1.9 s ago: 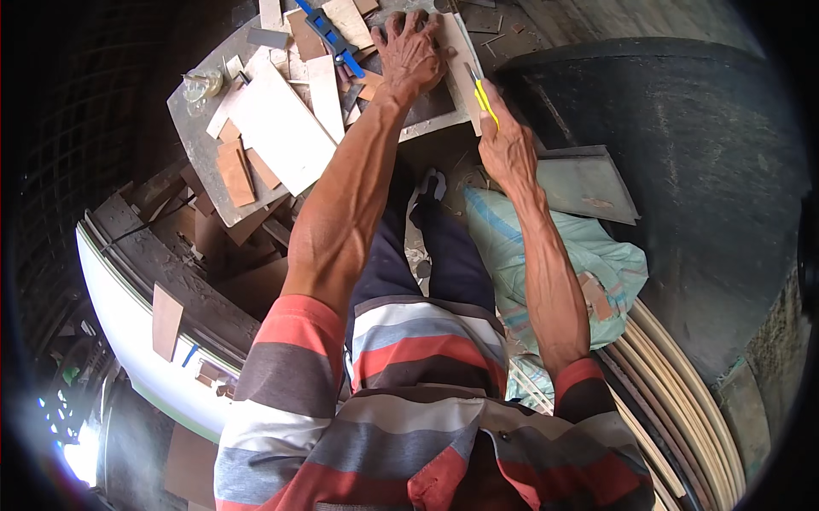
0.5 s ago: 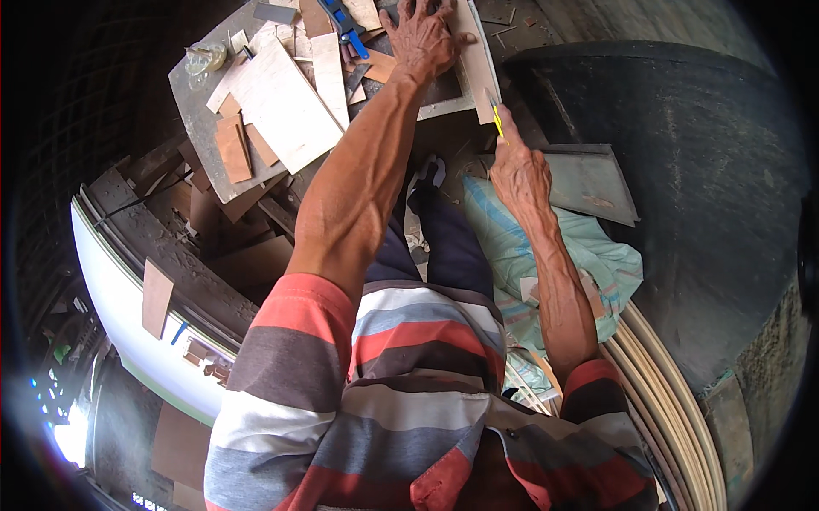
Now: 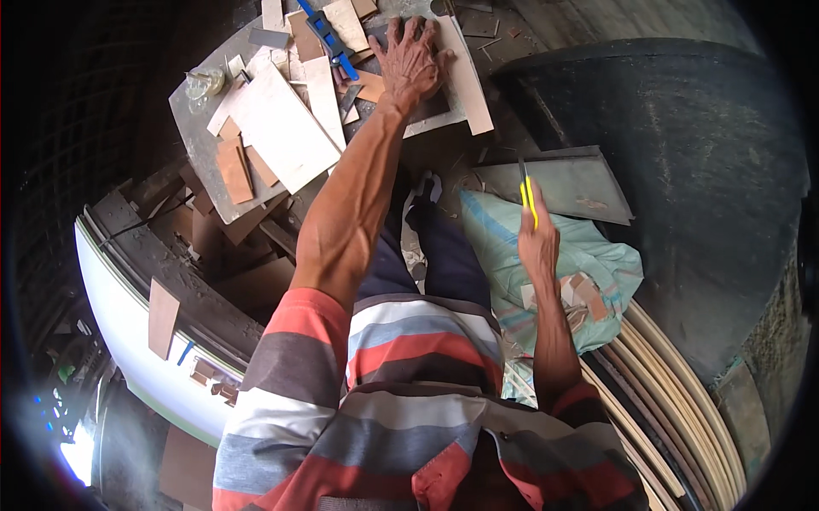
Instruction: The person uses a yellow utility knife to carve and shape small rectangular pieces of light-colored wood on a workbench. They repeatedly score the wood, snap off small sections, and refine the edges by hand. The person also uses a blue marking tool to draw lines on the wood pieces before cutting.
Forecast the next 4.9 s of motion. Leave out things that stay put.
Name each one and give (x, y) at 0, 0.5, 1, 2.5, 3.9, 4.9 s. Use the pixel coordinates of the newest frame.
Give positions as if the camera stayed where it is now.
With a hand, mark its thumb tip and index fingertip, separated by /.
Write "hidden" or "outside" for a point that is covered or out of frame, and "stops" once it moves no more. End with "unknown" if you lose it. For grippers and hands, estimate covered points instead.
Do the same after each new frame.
yellow utility knife: (527, 194) (474, 83) (470, 81) (486, 77) (458, 46) (470, 84)
left hand: (451, 57)/(432, 24) (449, 61)/(437, 27) (447, 61)/(444, 31) (446, 60)/(434, 30) (445, 74)/(438, 35) (452, 78)/(438, 32)
right hand: (529, 206)/(535, 181) (477, 98)/(477, 69) (474, 96)/(472, 69) (492, 90)/(489, 61) (457, 69)/(462, 37) (474, 109)/(477, 76)

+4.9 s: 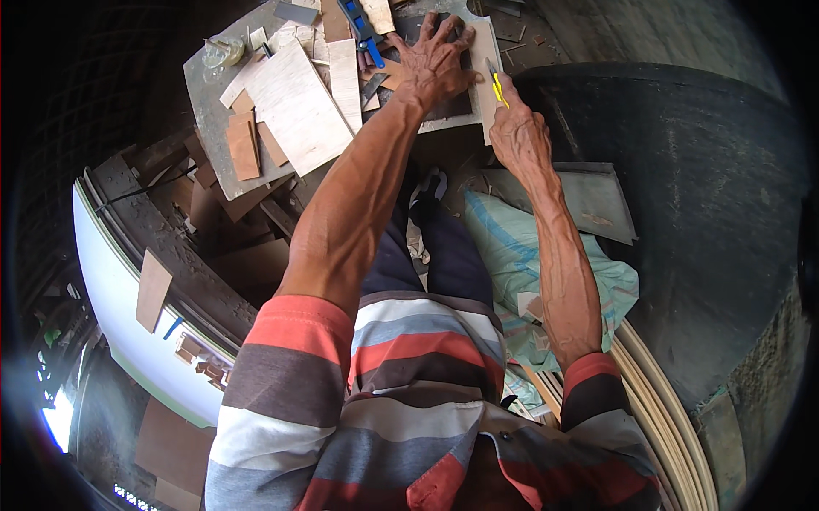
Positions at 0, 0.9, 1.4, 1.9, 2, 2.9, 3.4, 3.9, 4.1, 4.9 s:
yellow utility knife: (496, 87) (502, 187) (536, 78) (553, 78) (564, 74) (600, 35) (623, 21) (628, 31) (598, 66) (571, 67)
light wood strip: (488, 77) (487, 81) (487, 85) (504, 102) (511, 94) (521, 63) (538, 60) (562, 16) (535, 8) (521, 20)
left hand: (478, 78)/(470, 30) (472, 78)/(474, 38) (496, 79)/(461, 31) (512, 58)/(509, 74) (515, 44)/(517, 71) (514, 1)/(507, 15) outside (545, 7)/outside (518, 6)/outside (510, 21)/(509, 6)
right hand: (498, 113)/(505, 80) (506, 211)/(509, 175) (516, 82)/(517, 99) (527, 83)/(524, 95) (531, 74)/(525, 86) (546, 23)/(544, 35) (548, 12)/(543, 4) (594, 23)/(597, 20) (597, 86)/(601, 42) (577, 95)/(579, 32)

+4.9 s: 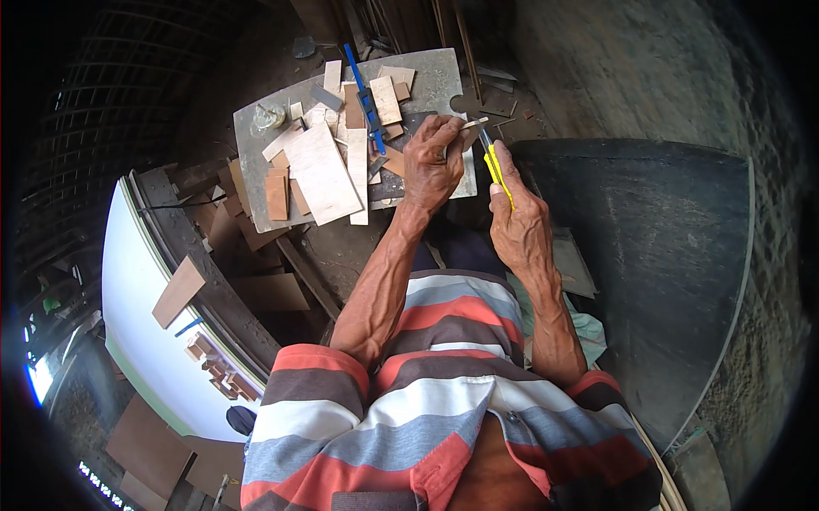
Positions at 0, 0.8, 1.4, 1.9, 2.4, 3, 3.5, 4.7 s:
yellow utility knife: (494, 169) (489, 165) (519, 156) (541, 157) (507, 197) (513, 228) (506, 222) (489, 176)
light wood strip: (471, 132) (469, 141) (471, 148) (481, 170) (455, 158) (426, 171) (432, 171) (429, 137)
left hand: (464, 133)/(463, 122) (462, 140)/(463, 135) (456, 135)/(453, 130) (485, 158)/(470, 123) (448, 166)/(466, 133) (509, 214)/(475, 144) (487, 197)/(478, 148) (399, 106)/(432, 101)
right hand: (498, 187)/(502, 143) (496, 189)/(498, 149) (513, 176)/(516, 151) (492, 162)/(507, 157) (510, 214)/(501, 177) (498, 237)/(502, 203) (492, 231)/(496, 208) (469, 185)/(470, 184)

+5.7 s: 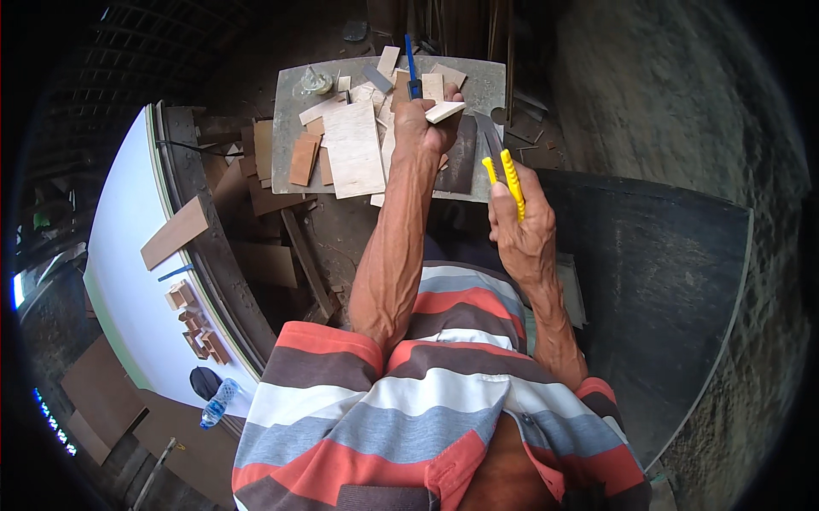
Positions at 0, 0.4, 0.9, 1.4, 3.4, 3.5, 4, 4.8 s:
yellow utility knife: (502, 172) (505, 114) (500, 144) (497, 148) (511, 182) stops
light wood strip: (444, 114) (470, 119) (457, 107) (468, 107) (460, 80) (461, 80) (461, 83) (464, 88)
left hand: (428, 100)/(435, 94) (463, 108)/(483, 101) (445, 93)/(454, 89) (456, 94)/(463, 92) (455, 55)/(435, 20) (454, 54)/(436, 20) (452, 56)/(435, 26) (460, 62)/(422, 22)
right hand: (499, 186)/(496, 175) (478, 123)/(487, 107) (491, 155)/(496, 118) (492, 156)/(499, 103) (505, 190)/(514, 186) (505, 190)/(514, 186) (502, 191)/(508, 188) (503, 195)/(511, 192)

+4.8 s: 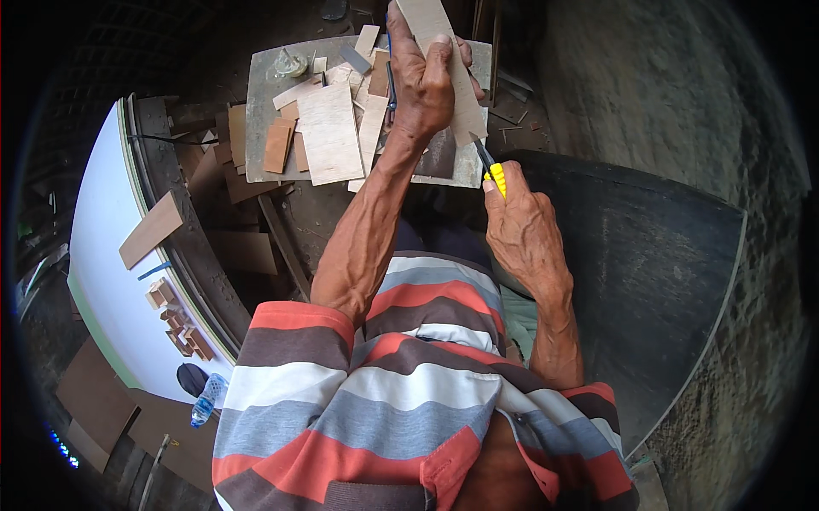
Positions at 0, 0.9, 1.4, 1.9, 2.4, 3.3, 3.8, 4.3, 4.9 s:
yellow utility knife: (494, 174) (510, 161) (512, 190) (497, 190) (492, 200) (495, 206) (496, 179) (493, 185) (480, 115)
light wood strip: (449, 70) (455, 88) (490, 135) (468, 140) (468, 152) (474, 148) (477, 137) (473, 135) (468, 137)
left hand: (447, 42)/outside (457, 76)/(447, 51) (481, 137)/(485, 118) (465, 134)/(461, 127) (461, 144)/(452, 139) (464, 144)/(469, 116) (460, 144)/(468, 101) stops
right hand: (489, 186)/(498, 183) (497, 149)/(488, 161) (490, 186)/(492, 185) (480, 188)/(481, 185) (477, 198)/(478, 197) (476, 199)/(479, 203) (487, 183)/(495, 184) (484, 185)/(488, 183) (477, 132)/(490, 107)

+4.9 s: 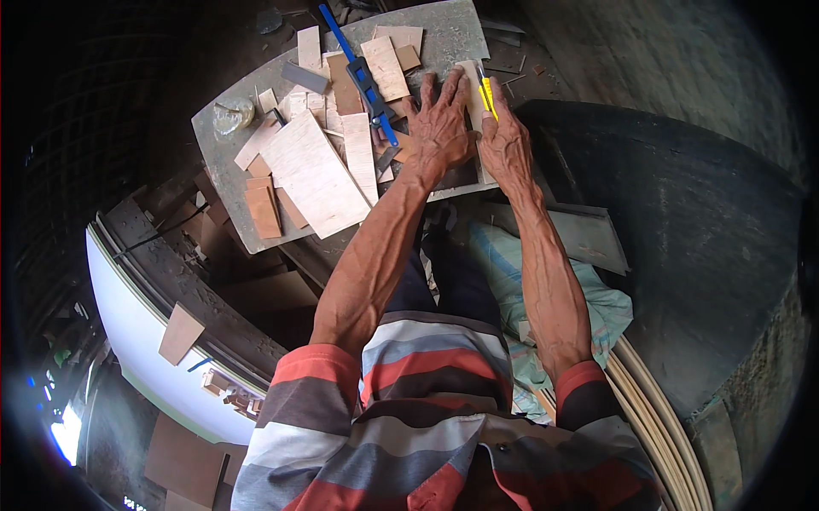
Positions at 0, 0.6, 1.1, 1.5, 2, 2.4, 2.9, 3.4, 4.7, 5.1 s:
yellow utility knife: (486, 95) (484, 95) (483, 95) (484, 94) (481, 92) (480, 92) (482, 99) (486, 109) (497, 168) (500, 181)
right hand: (490, 116)/(495, 80) (488, 117)/(490, 82) (489, 117)/(489, 83) (490, 118)/(490, 83) (489, 113)/(487, 79) (483, 123)/(484, 79) (484, 128)/(487, 83) (487, 137)/(488, 93) (501, 197)/(503, 154) (502, 207)/(505, 167)

